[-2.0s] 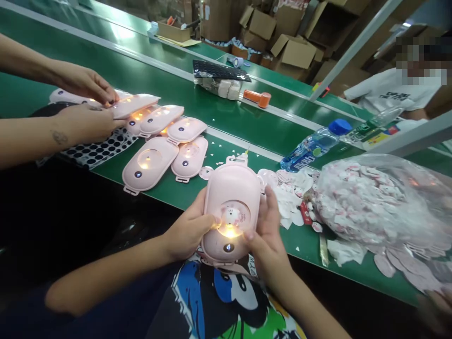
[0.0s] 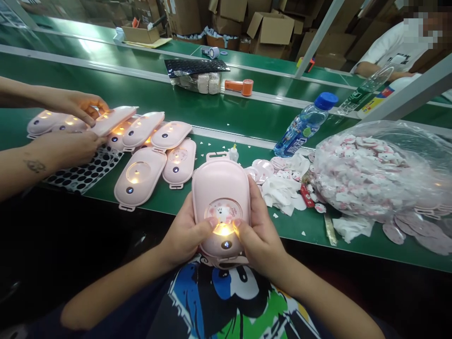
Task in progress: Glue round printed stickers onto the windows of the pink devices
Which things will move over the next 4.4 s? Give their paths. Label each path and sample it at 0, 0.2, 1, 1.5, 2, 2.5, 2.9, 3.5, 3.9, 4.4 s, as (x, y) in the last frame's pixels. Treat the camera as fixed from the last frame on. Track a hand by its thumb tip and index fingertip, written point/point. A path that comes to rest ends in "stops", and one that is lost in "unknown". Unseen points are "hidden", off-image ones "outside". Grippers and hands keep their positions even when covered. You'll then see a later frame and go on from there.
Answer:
pink device with lit window: (221, 207) (220, 208) (212, 94) (232, 113) stops
pink device with lit window: (172, 135) (172, 135) (172, 135) (170, 139) (170, 111) (187, 177) (201, 194) (216, 195) (212, 194) (200, 197)
small glue bottle with yellow tip: (233, 154) (233, 154) (233, 154) (233, 154) (233, 154) (233, 154) (233, 154) (233, 154) (233, 154) (244, 149)
round pink printed sticker: (196, 176) (196, 176) (196, 176) (196, 176) (196, 176) (225, 191) (214, 190) (214, 196) (216, 200) (207, 203)
left hand: (218, 217)/(212, 189) (220, 216)/(212, 189) (216, 85)/(215, 89) (184, 118)/(180, 115) (171, 92)/(168, 91) (181, 163)/(184, 154) (181, 179)/(187, 164) (149, 173)/(165, 155) (168, 188)/(170, 168) (196, 203)/(185, 171)
right hand: (237, 220)/(249, 178) (235, 221)/(249, 178) (269, 215)/(270, 187) unknown

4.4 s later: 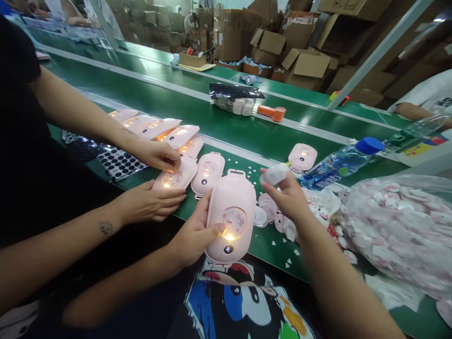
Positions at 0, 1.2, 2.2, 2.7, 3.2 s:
pink device with lit window: (231, 217) (251, 216) (261, 222) (263, 222) (200, 202)
small glue bottle with yellow tip: (276, 174) (316, 255) (333, 271) (333, 271) (293, 184)
round pink printed sticker: (233, 222) (251, 237) (258, 243) (258, 239) (194, 208)
left hand: (227, 222)/(218, 187) (243, 238)/(239, 188) (250, 244)/(242, 192) (254, 239)/(248, 192) (197, 206)/(188, 177)
right hand: (262, 186)/(264, 173) (326, 264)/(309, 251) (340, 276)/(322, 262) (335, 277)/(324, 262) (274, 191)/(273, 181)

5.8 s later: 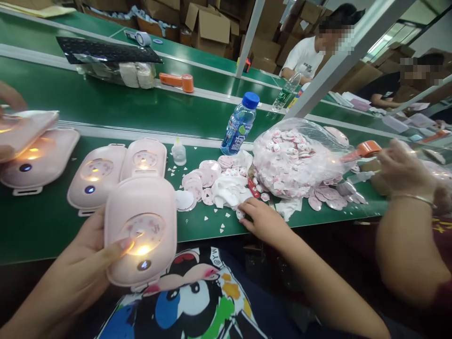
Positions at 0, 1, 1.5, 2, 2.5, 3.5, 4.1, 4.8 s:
pink device with lit window: (141, 231) (134, 230) (136, 230) (137, 229) (175, 231) (176, 225) (179, 225) (181, 226)
round pink printed sticker: (142, 233) (136, 235) (138, 233) (139, 231) (167, 235) (170, 237) (173, 239) (171, 245)
small white cat sticker: hidden hidden hidden (251, 204) (170, 234) (169, 235) (171, 238) (169, 242)
right hand: (242, 219)/(238, 210) (256, 212)/(251, 205) (255, 211)/(251, 204) (251, 208)/(248, 200) (168, 247)/(169, 232) (184, 237)/(197, 188) (186, 240)/(201, 190) (185, 249)/(203, 196)

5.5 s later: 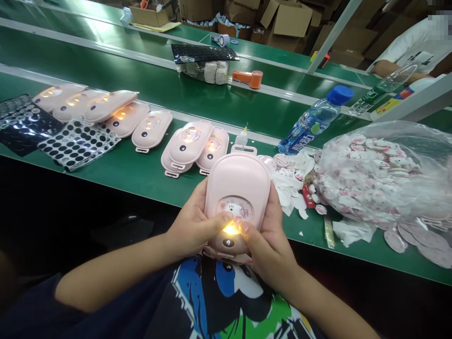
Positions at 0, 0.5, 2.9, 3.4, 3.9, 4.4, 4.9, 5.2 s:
pink device with lit window: (237, 203) (237, 205) (255, 98) stops
pink device with lit window: (190, 142) (190, 142) (188, 143) (203, 159) (226, 185) (228, 190) (225, 196) (225, 199)
left hand: (234, 211)/(224, 178) (234, 218)/(224, 175) (190, 133)/(178, 125) unknown
right hand: (243, 221)/(266, 181) (237, 225)/(265, 179) (271, 214)/(271, 203) (259, 195)/(256, 187) (236, 187)/(252, 154) (233, 200)/(262, 160) unknown

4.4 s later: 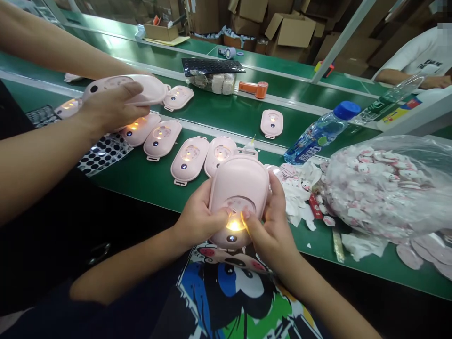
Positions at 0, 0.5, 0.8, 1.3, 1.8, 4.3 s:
pink device with lit window: (238, 201) (234, 208) (234, 210) (229, 212) (232, 213) (194, 212)
small glue bottle with yellow tip: (249, 149) (249, 149) (249, 149) (249, 149) (249, 149) (267, 232)
left hand: (232, 208)/(232, 181) (227, 213)/(223, 180) (228, 217)/(223, 182) (224, 215)/(220, 187) (234, 206)/(225, 187) (192, 227)/(190, 184)

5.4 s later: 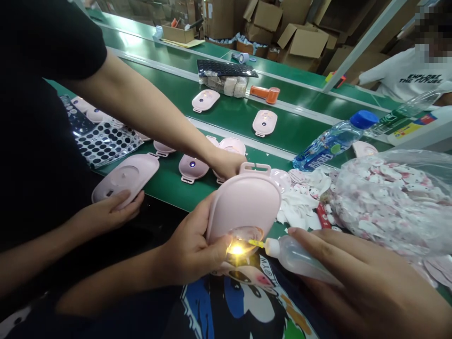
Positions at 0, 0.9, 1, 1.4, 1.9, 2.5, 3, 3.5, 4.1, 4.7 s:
pink device with lit window: (244, 217) (250, 221) (250, 220) (206, 202) (209, 199) (223, 198) (219, 205) (233, 204) (250, 216) (255, 222)
small glue bottle with yellow tip: (300, 258) (305, 266) (304, 267) (285, 161) (258, 151) stops
small white cat sticker: hidden hidden hidden hidden hidden hidden hidden (316, 227) (254, 220) (256, 223)
left hand: (237, 233)/(240, 187) (241, 238)/(244, 193) (239, 235)/(240, 192) (204, 198)/(198, 181) (207, 196)/(203, 181) (218, 193)/(217, 176) (222, 198)/(216, 180) (238, 198)/(233, 180) (252, 216)/(249, 187) (257, 219)/(255, 192)
right hand: (306, 267)/(289, 238) (311, 273)/(292, 245) (314, 275)/(294, 248) (278, 167)/(276, 157) (271, 164)/(273, 154) (250, 203)/(249, 207) (246, 215)/(245, 201) (320, 233)/(315, 226) (261, 233)/(253, 230) (264, 232)/(259, 218)

